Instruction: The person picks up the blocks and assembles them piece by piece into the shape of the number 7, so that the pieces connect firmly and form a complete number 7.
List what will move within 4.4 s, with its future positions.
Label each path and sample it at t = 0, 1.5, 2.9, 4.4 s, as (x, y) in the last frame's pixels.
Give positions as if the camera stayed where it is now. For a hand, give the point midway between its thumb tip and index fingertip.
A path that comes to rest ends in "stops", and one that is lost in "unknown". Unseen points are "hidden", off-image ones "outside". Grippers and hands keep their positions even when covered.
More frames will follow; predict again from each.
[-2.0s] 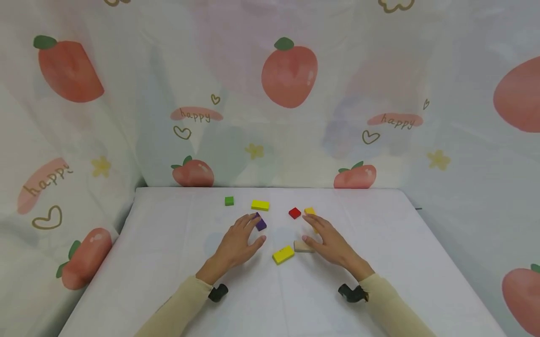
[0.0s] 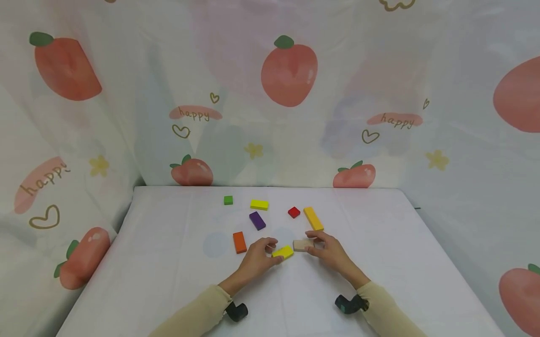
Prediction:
right hand: (314, 239) (314, 244) (310, 244) (302, 242)

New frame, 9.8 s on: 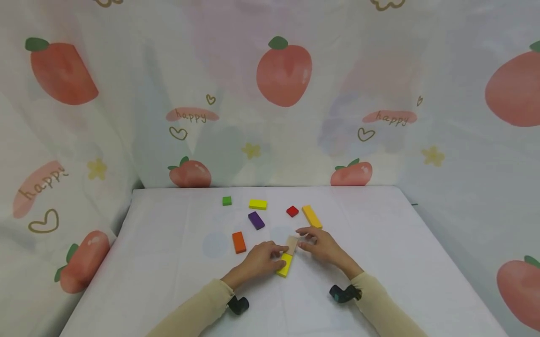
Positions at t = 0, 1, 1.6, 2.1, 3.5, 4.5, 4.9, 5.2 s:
right hand: (307, 238) (319, 214) (307, 210) (290, 206) (274, 204) (274, 205) (278, 201) (280, 198)

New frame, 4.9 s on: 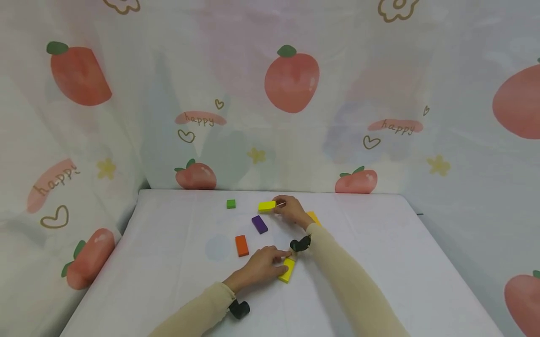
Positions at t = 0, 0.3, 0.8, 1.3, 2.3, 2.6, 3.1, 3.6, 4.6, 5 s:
yellow rectangular block: (267, 206) (270, 204) (273, 204) (277, 206) (284, 216) (287, 218) (293, 222) (298, 225) (302, 231) (301, 232)
right hand: (282, 205) (284, 203) (288, 203) (291, 204) (298, 209) (301, 212) (307, 216) (312, 218) (314, 223) (313, 224)

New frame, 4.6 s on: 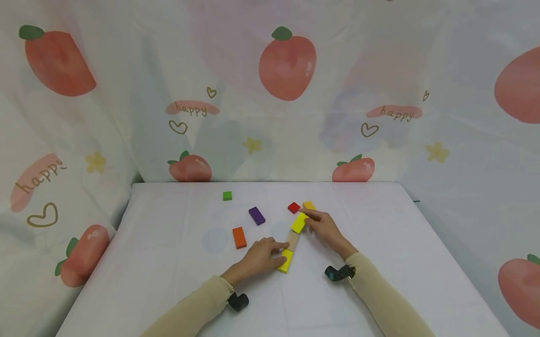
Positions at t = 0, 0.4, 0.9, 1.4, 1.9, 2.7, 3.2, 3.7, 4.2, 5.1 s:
left hand: (298, 252) (297, 252) (297, 252) (298, 252) (298, 252) (298, 252) (298, 252) (298, 252) (298, 254) (298, 237)
right hand: (312, 214) (311, 215) (310, 219) stops

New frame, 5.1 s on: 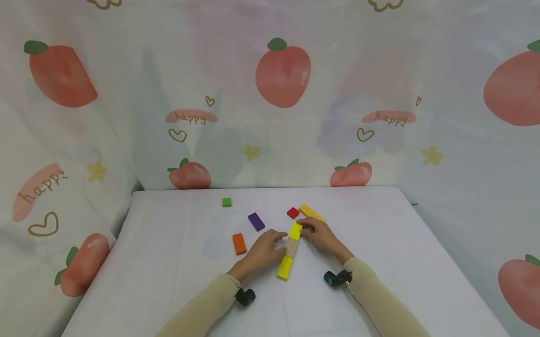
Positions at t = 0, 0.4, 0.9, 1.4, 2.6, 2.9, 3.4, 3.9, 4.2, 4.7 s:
right hand: (308, 227) (307, 228) (306, 229) (306, 229) (321, 208) (324, 208) stops

